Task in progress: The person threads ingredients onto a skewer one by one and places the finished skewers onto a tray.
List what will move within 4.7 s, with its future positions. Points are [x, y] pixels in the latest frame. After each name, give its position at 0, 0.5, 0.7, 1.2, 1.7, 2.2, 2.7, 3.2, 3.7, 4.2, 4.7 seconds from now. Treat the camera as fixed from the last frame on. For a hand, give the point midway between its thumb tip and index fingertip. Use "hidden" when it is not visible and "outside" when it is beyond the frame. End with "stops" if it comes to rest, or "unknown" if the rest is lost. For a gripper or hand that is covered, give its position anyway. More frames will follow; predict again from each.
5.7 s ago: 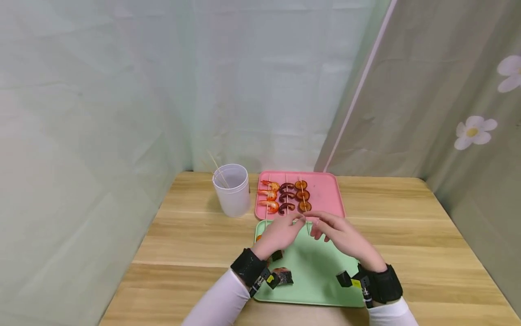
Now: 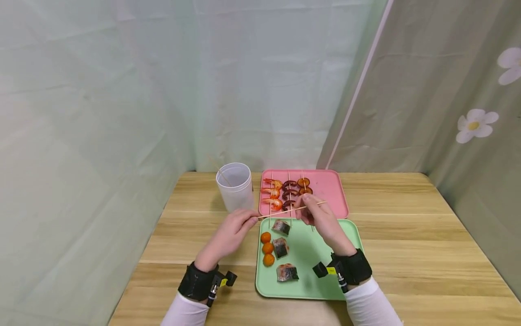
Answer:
wooden skewer: [291, 210] [271, 198] [267, 195] [263, 192] [265, 192] [275, 201] [287, 209] [284, 210] [298, 216] [302, 220] [303, 219]
gray fish piece: [287, 273] [287, 273] [287, 273] [285, 270] [295, 255] [326, 198] [328, 197] [322, 199] [284, 217] [278, 224] [277, 223]
left hand: [250, 220] [235, 214] [232, 213] [232, 211] [233, 212] [240, 218] [246, 225] [245, 224] [258, 230] [264, 230] [262, 231]
right hand: [292, 202] [278, 238] [279, 263] [279, 275] [284, 260] [318, 198] [321, 197] [312, 201] [276, 223] [267, 230] [266, 233]

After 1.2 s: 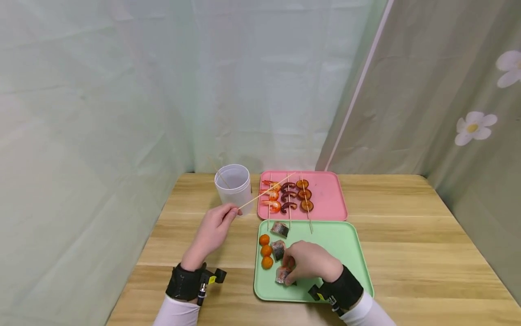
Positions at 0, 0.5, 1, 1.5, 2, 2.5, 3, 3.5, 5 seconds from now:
wooden skewer: [262, 194] [264, 194] [274, 203] [286, 211] [283, 213] [297, 218] [301, 222] [301, 221] [277, 201]
gray fish piece: [284, 273] [294, 258] [325, 200] [327, 199] [321, 202] [282, 219] [277, 226] [275, 225] [256, 213]
left hand: [230, 213] [231, 214] [239, 220] [245, 227] [243, 227] [256, 232] [262, 233] [261, 233] [241, 220]
right hand: [277, 278] [283, 262] [317, 200] [320, 199] [311, 203] [274, 226] [265, 232] [265, 235] [269, 254]

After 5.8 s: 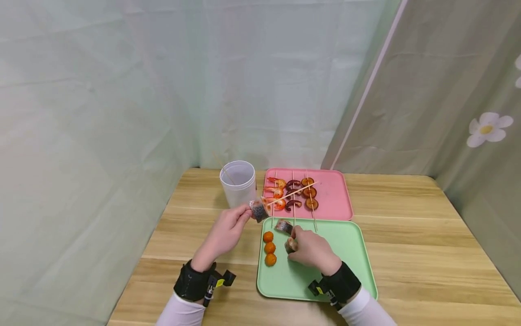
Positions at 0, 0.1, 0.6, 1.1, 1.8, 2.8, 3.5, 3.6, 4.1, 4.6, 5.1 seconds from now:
wooden skewer: [283, 198] [281, 198] [279, 197] [278, 198] [279, 198] [289, 211] [288, 211] [290, 212] [296, 214] [300, 217] [288, 209]
gray fish piece: [259, 210] [259, 210] [256, 209] [256, 209] [257, 209] [264, 218] [265, 218] [268, 219] [273, 219] [274, 222] [264, 215]
gray fish piece: [291, 245] [292, 246] [292, 249] [298, 247] [312, 210] [328, 200] [326, 200] [320, 202] [298, 213] [289, 218] [279, 211]
left hand: [245, 215] [244, 215] [243, 214] [243, 214] [242, 215] [248, 223] [250, 224] [250, 224] [258, 227] [258, 228] [248, 221]
right hand: [281, 251] [281, 252] [282, 252] [286, 248] [304, 208] [323, 197] [320, 200] [313, 201] [292, 214] [283, 219] [286, 213]

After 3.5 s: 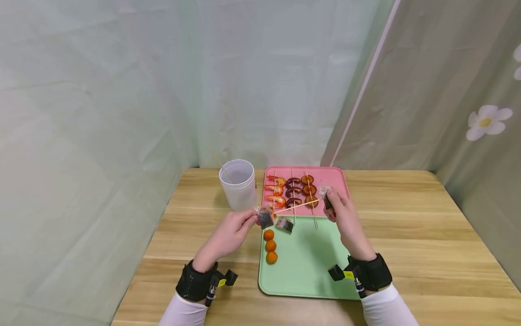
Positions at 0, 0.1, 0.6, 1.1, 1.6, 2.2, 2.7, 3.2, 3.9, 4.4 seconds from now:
wooden skewer: [288, 209] [290, 210] [296, 212] [300, 215] [288, 207] [282, 197] [282, 198] [282, 201] [280, 198] [278, 196]
gray fish piece: [265, 216] [268, 217] [273, 218] [274, 220] [264, 213] [255, 208] [256, 208] [257, 210] [255, 208] [252, 207]
gray fish piece: [326, 197] [320, 199] [298, 211] [289, 216] [279, 209] [271, 201] [270, 203] [272, 204] [269, 202] [268, 200]
left hand: [250, 223] [250, 223] [258, 226] [259, 227] [249, 220] [240, 215] [240, 215] [241, 217] [239, 214] [236, 214]
right hand: [319, 197] [313, 199] [292, 212] [283, 218] [286, 211] [271, 229] [272, 228] [276, 234] [274, 234] [275, 240]

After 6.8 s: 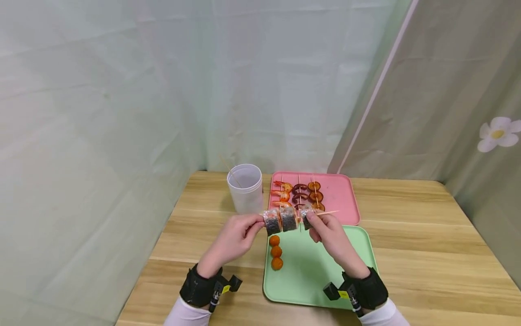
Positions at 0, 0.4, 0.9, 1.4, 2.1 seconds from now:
wooden skewer: [298, 217] [298, 216] [296, 211] [295, 191] [309, 188]
gray fish piece: [272, 222] [272, 222] [270, 217] [280, 204] [307, 194]
gray fish piece: [288, 219] [289, 219] [286, 214] [292, 196] [311, 184]
gray fish piece: [307, 217] [305, 218] [302, 211] [304, 189] [314, 176]
left hand: [255, 228] [256, 228] [253, 223] [264, 211] [296, 205]
right hand: [303, 224] [304, 225] [302, 222] [312, 221] [320, 232]

